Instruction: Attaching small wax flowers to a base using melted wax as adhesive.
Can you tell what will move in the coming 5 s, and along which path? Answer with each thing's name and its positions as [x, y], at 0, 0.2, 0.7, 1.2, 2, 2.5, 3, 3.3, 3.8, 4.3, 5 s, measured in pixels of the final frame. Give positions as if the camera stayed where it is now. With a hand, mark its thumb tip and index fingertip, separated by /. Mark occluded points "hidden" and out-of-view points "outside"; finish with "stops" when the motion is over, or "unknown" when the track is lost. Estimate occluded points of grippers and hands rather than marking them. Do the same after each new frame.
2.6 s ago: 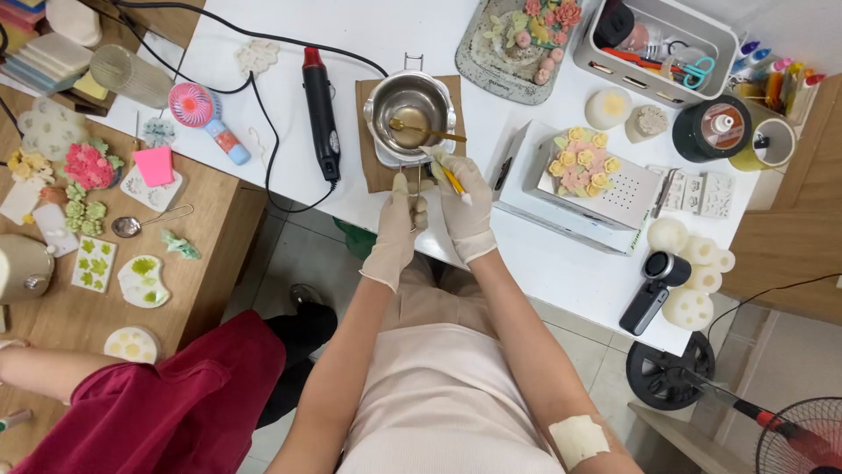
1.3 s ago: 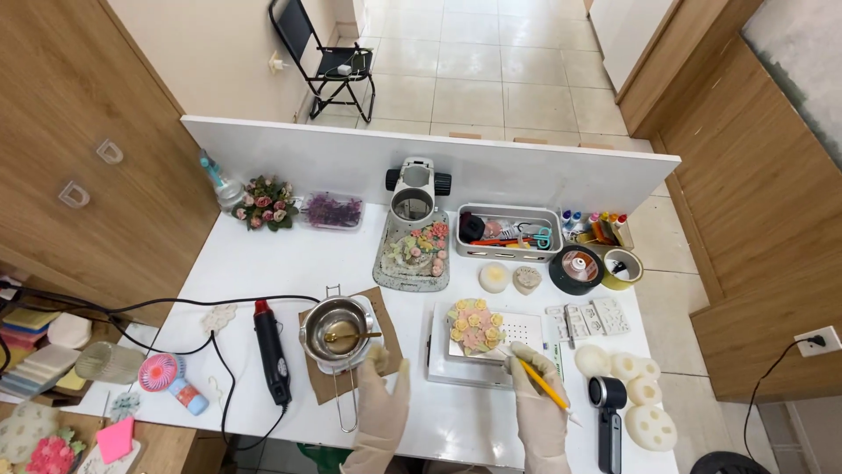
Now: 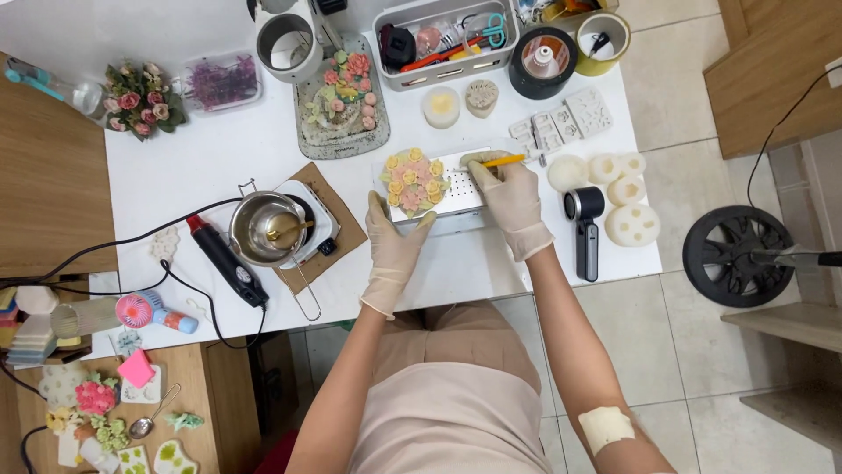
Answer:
yellow sculpting tool with white tips: [503, 161] [495, 151] [491, 150] [497, 156] [509, 176] [513, 180] [514, 192] [514, 196] [514, 204] stops
left hand: [431, 219]/[368, 193] [432, 214]/[368, 189] [429, 224]/[365, 204] [447, 245]/[431, 238] [458, 231]/[471, 222] [453, 226]/[465, 220] [449, 221]/[471, 216] [449, 222]/[469, 215] [444, 224]/[468, 216] [437, 224]/[464, 216] [437, 207]/[460, 211]
right hand: [474, 165]/[474, 160] [466, 159]/[466, 158] [464, 166]/[468, 162] [467, 173]/[470, 171] [475, 181]/[472, 177] [481, 183]/[479, 180] [481, 190]/[479, 186] [483, 188]/[481, 184] [482, 197]/[481, 189] [471, 207]/[470, 201] [476, 209]/[477, 208]

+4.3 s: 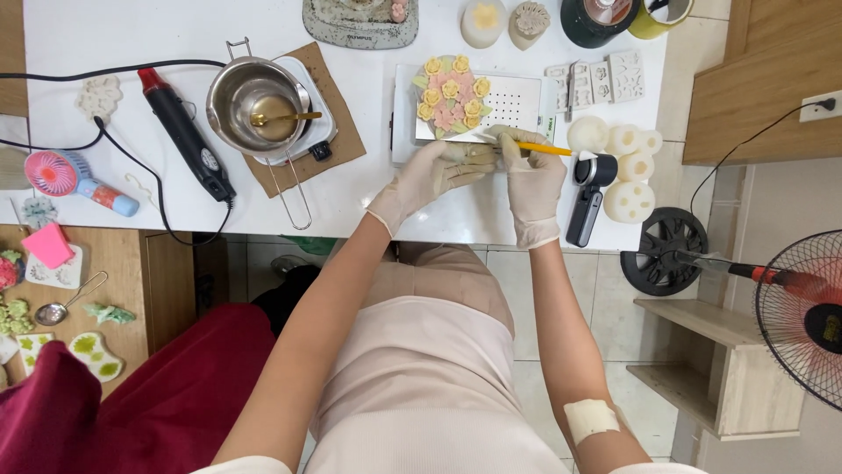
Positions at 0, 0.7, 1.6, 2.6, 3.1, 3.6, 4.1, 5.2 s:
yellow sculpting tool with white tips: [541, 149] [541, 150] [574, 164] [527, 144] [355, 102] [342, 113] [303, 181] [571, 133]
steel melting pot with wire handle: [255, 105] [255, 105] [255, 105] [255, 105] [255, 105] [255, 105] [278, 100] [280, 63]
small gold spoon: [284, 117] [284, 117] [284, 117] [278, 111] [277, 108] [276, 86] stops
left hand: [460, 151]/[488, 150] [463, 132]/[482, 143] [471, 131]/[480, 143] [248, 93]/[246, 101] [249, 90]/[244, 92] [201, 99]/[170, 83] [293, 175]/[323, 168] [250, 140]/[206, 143]
right hand: [503, 140]/[501, 133] [503, 144]/[501, 144] [533, 151]/[531, 141] [475, 133]/[472, 123] [307, 111]/[305, 108] [302, 108]/[300, 94] [291, 172]/[270, 140] [550, 112]/[556, 104]

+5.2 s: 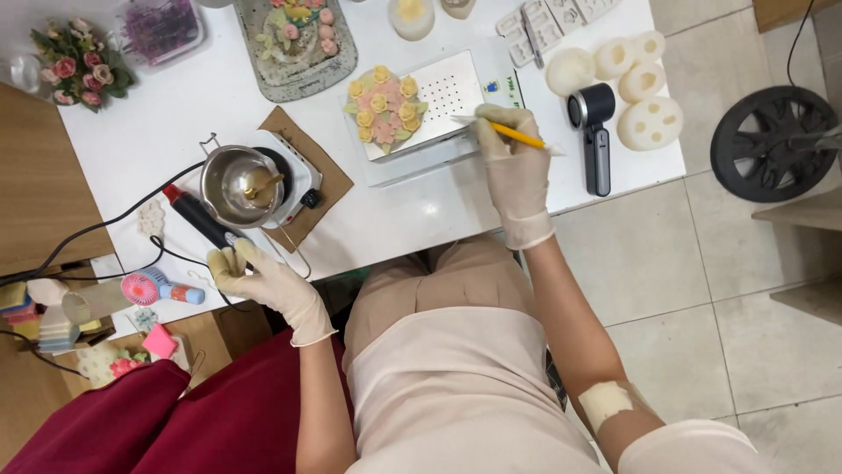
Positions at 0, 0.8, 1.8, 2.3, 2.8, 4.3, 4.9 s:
yellow sculpting tool with white tips: [514, 134] [465, 135] [464, 151] [463, 154] [464, 152] [470, 150] [476, 151]
left hand: [240, 247]/[217, 257] [405, 143]/[327, 105] [413, 137]/[333, 86] [411, 137]/[333, 87] [408, 138]/[332, 88] [411, 134]/[339, 85] [412, 135]/[342, 86]
right hand: [481, 123]/[487, 112] [436, 120]/[447, 117] [434, 126]/[442, 128] [433, 131]/[440, 127] [432, 130]/[440, 127] [437, 124]/[446, 129] [446, 124]/[454, 127]

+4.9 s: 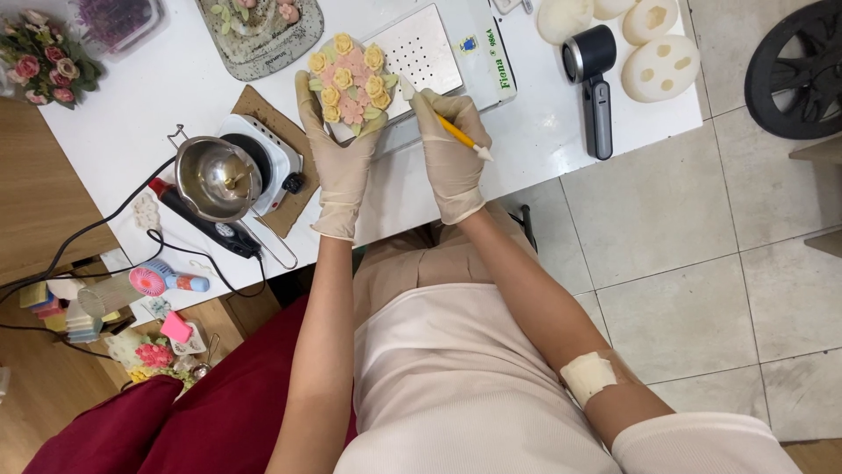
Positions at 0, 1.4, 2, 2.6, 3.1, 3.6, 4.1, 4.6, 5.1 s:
yellow sculpting tool with white tips: [454, 130] [389, 195] [300, 203] [323, 198] [284, 201] [255, 158] [257, 166] [272, 175] [286, 215]
steel melting pot with wire handle: [216, 178] [216, 178] [268, 170] [269, 168] [265, 170] stops
small gold spoon: [236, 182] [236, 182] [236, 182] [236, 182] [236, 182] [251, 199] [244, 203] [247, 201] [245, 193]
left hand: [384, 118]/[301, 72] [280, 251]/[256, 244] [309, 223]/[334, 213] [309, 222]/[335, 208] [304, 222]/[329, 208] [308, 220]/[330, 206] [308, 218]/[333, 204] [312, 217]/[333, 216] [305, 220]/[326, 206]
right hand: [417, 104]/[427, 106] [351, 184]/[361, 188] [275, 210]/[287, 208] [297, 204]/[314, 205] [268, 207]/[269, 194] [251, 183]/[280, 171] [249, 187]/[269, 175] [259, 191]/[272, 180] [272, 218]/[269, 214]

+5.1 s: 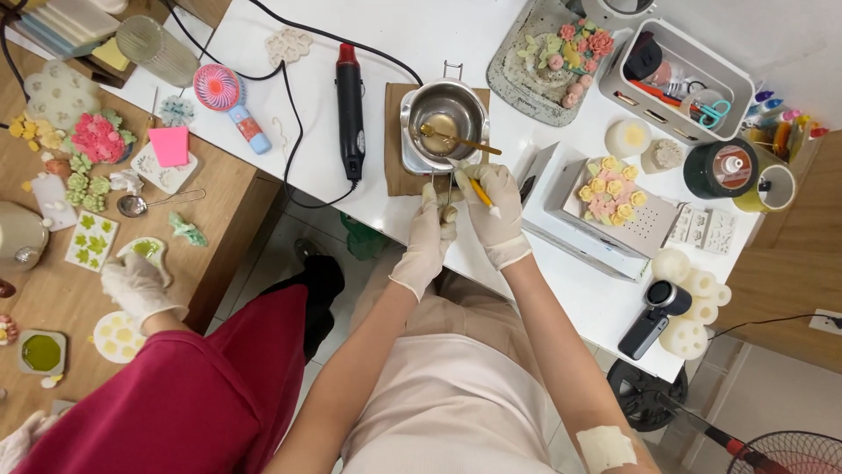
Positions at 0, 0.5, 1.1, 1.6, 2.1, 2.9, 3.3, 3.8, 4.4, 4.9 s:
yellow sculpting tool with white tips: [480, 192] [519, 190] [492, 151] [490, 192] [529, 164] [504, 136] [514, 142] [512, 142] [516, 176] [514, 178]
right hand: [459, 178]/[468, 176] [489, 173]/[491, 169] [462, 154]/[467, 155] [471, 183]/[471, 168] [496, 159]/[499, 162] [474, 144]/[481, 149] [485, 141]/[490, 149] [488, 139]/[491, 147] [487, 166]/[486, 165] [489, 163]/[488, 161]

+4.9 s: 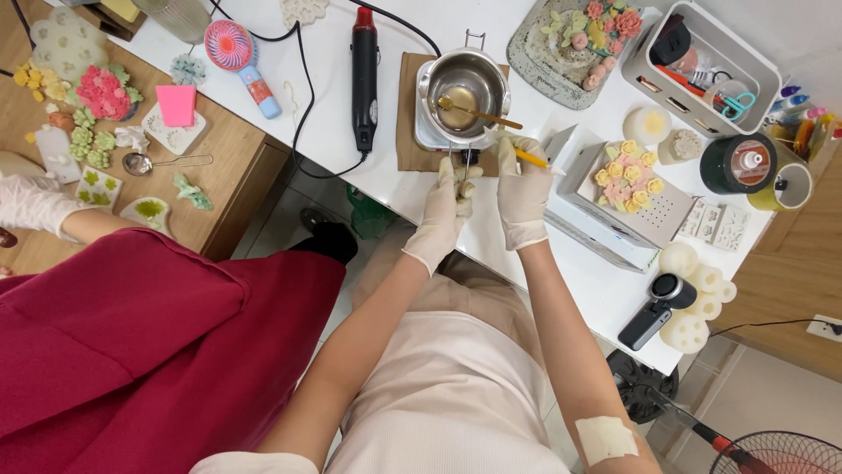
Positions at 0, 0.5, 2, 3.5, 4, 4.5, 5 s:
yellow sculpting tool with white tips: [530, 158] [516, 129] [509, 177] [535, 117] [516, 105] [507, 175] [526, 124]
small gold spoon: [480, 113] [463, 108] [483, 117] [469, 113] [460, 109] [477, 114] [466, 110]
right hand: [505, 142]/[504, 140] [490, 123]/[492, 129] [490, 164]/[495, 155] [512, 113]/[516, 122] [486, 110]/[495, 115] [490, 163]/[494, 152] [502, 119]/[511, 128]

